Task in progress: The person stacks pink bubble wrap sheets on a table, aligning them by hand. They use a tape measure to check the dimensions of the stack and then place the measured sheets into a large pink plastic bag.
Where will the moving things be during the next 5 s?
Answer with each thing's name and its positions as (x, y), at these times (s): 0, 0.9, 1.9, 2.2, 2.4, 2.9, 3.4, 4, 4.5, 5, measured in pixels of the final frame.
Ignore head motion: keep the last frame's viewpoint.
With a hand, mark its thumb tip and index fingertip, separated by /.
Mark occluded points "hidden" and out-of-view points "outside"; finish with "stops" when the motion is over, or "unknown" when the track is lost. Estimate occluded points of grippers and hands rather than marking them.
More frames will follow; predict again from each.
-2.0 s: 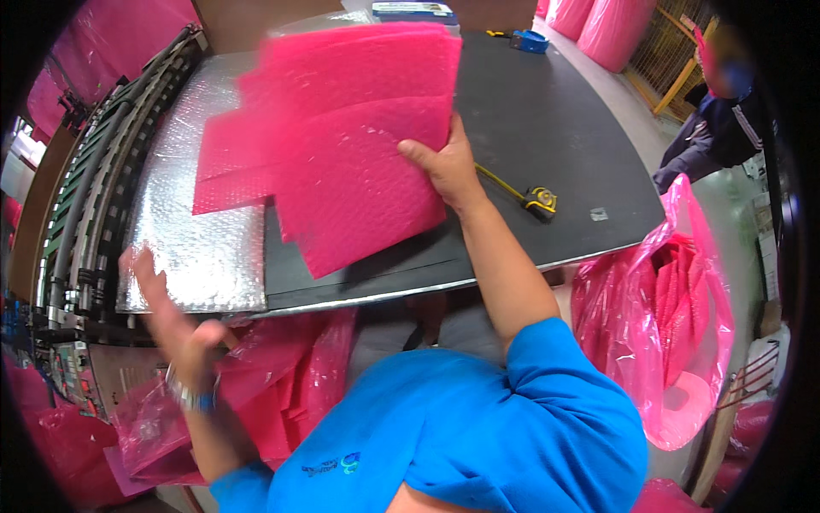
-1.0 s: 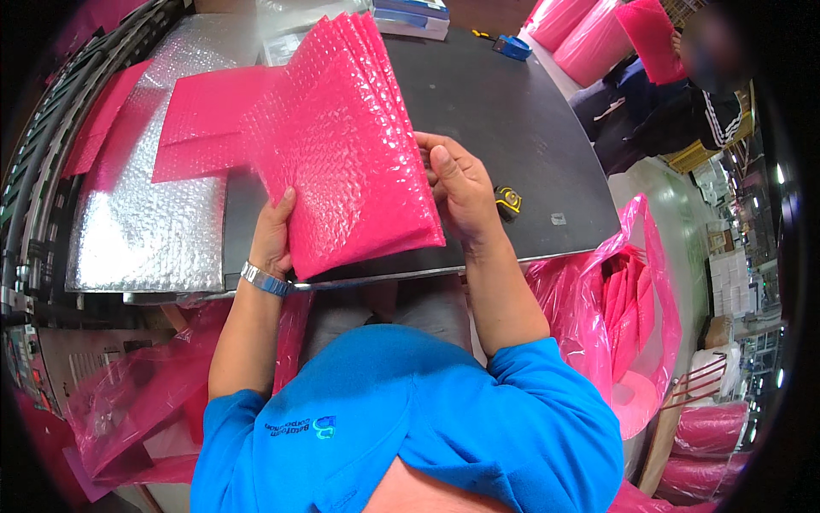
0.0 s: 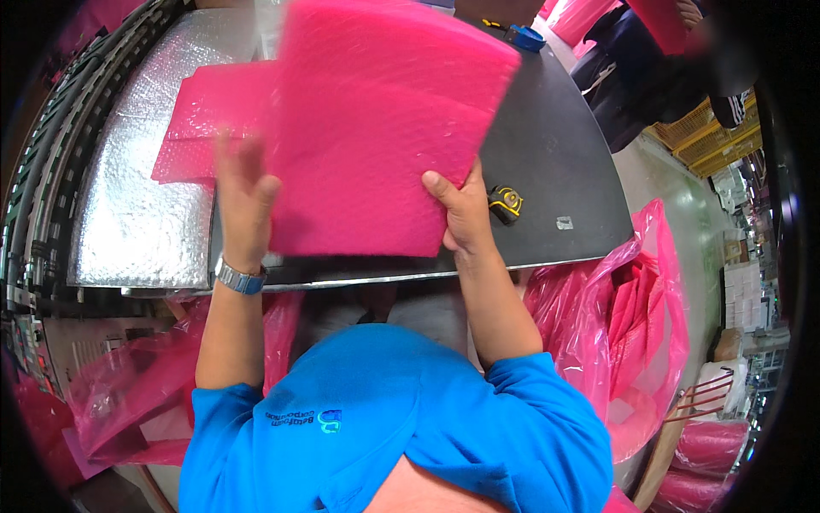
stack of pink bubble wrap sheets: (372, 135) (319, 130) (320, 228) (321, 226) (321, 225) (313, 217) (316, 162) (333, 179) (438, 139) (546, 161)
yellow and black tape measure: (505, 203) (501, 199) (483, 192) (482, 192) (483, 192) (502, 181) (513, 179) stops
left hand: (276, 176)/(232, 131) (273, 177)/(258, 155) (258, 224)/(256, 194) (258, 224)/(257, 194) (257, 224)/(257, 193) (265, 229)/(234, 177) (233, 233)/(159, 198) (52, 279)/(66, 277) (33, 328)/(34, 337) (68, 193)/(63, 193)
right hand: (427, 173)/(445, 140) (492, 203)/(501, 183) (486, 203)/(480, 184) (486, 205)/(480, 186) (486, 203)/(480, 185) (493, 184)/(500, 156) (392, 180)/(399, 146) (430, 192)/(429, 159) (492, 185)/(494, 170) (578, 223)/(581, 210)

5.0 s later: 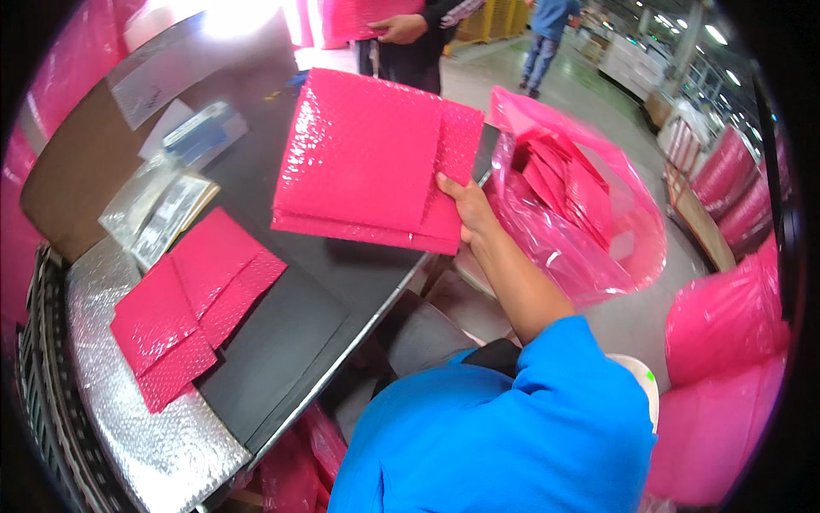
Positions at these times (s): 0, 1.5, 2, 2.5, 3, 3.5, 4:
stack of pink bubble wrap sheets: (192, 301) (192, 301) (192, 301) (193, 306) (234, 294) (232, 274) (256, 304)
right hand: (439, 174)/(434, 164) (551, 363)/(537, 391) (456, 254)/(454, 297) (203, 267)/(217, 230) (240, 270)/(229, 222) (294, 283)/(270, 242) (280, 265)/(241, 245)

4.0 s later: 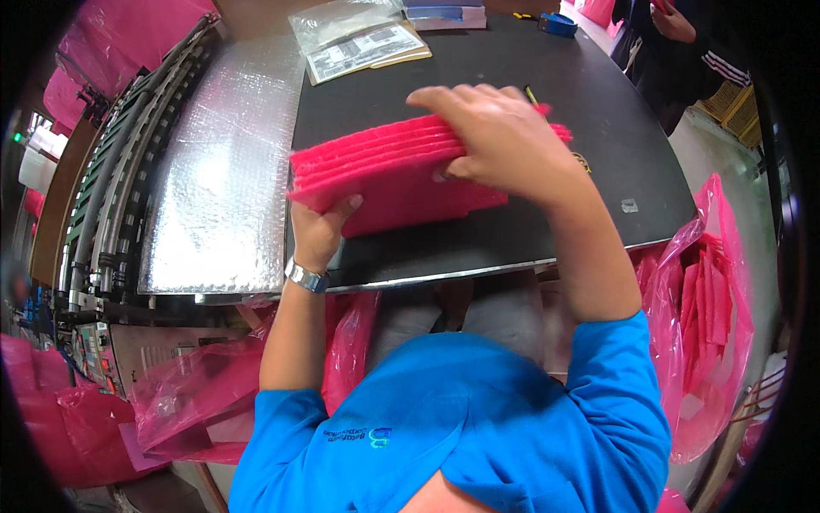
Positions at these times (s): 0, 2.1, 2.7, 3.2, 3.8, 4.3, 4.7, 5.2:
stack of pink bubble wrap sheets: (404, 171) (417, 165) (403, 171) (400, 168) (425, 151) (436, 152) (430, 161) (439, 159)
left hand: (367, 201)/(345, 165) (385, 191)/(362, 169) (384, 190)/(364, 170) (380, 188)/(358, 169) (376, 185)/(353, 166) (369, 187)/(352, 165) (376, 192)/(351, 169) (372, 195)/(348, 172)
right hand: (459, 153)/(436, 107) (394, 152)/(421, 157) (350, 153)/(361, 149) (354, 168)/(376, 157) (352, 247)/(361, 230) (359, 251)/(377, 234) (501, 109)/(509, 110) (531, 78)/(531, 89)

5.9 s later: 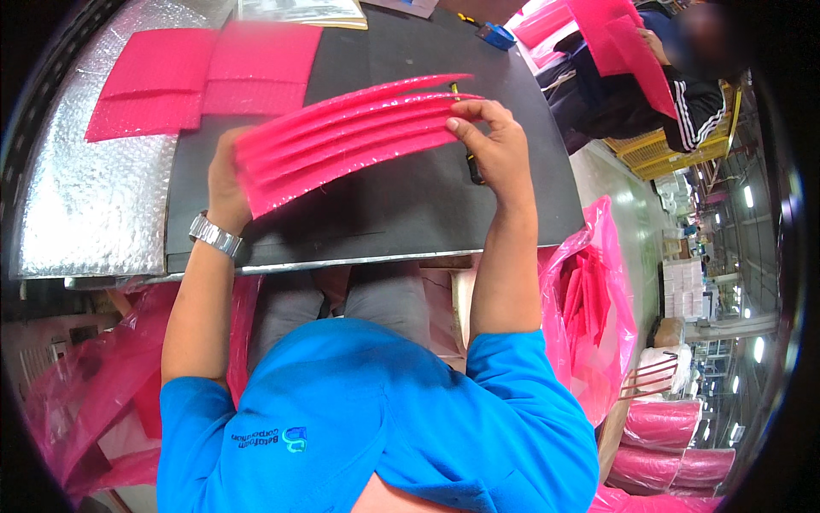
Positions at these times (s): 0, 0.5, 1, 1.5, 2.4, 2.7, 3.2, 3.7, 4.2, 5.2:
left hand: (272, 159)/(255, 130) (245, 149)/(252, 127) (264, 153)/(259, 128) (255, 149)/(261, 127) (257, 137)/(268, 117) (283, 158)/(268, 129) (263, 144)/(267, 125) (232, 135)/(262, 121) (224, 141)/(255, 120) (280, 151)/(260, 118)
right hand: (452, 122)/(457, 111) (449, 115)/(454, 100) (423, 111)/(433, 103) (472, 91)/(461, 100) (324, 159)/(331, 146) (359, 124)/(375, 141) (277, 184)/(279, 168) (485, 121)/(484, 143) (520, 104)/(496, 111) (380, 133)/(382, 143)

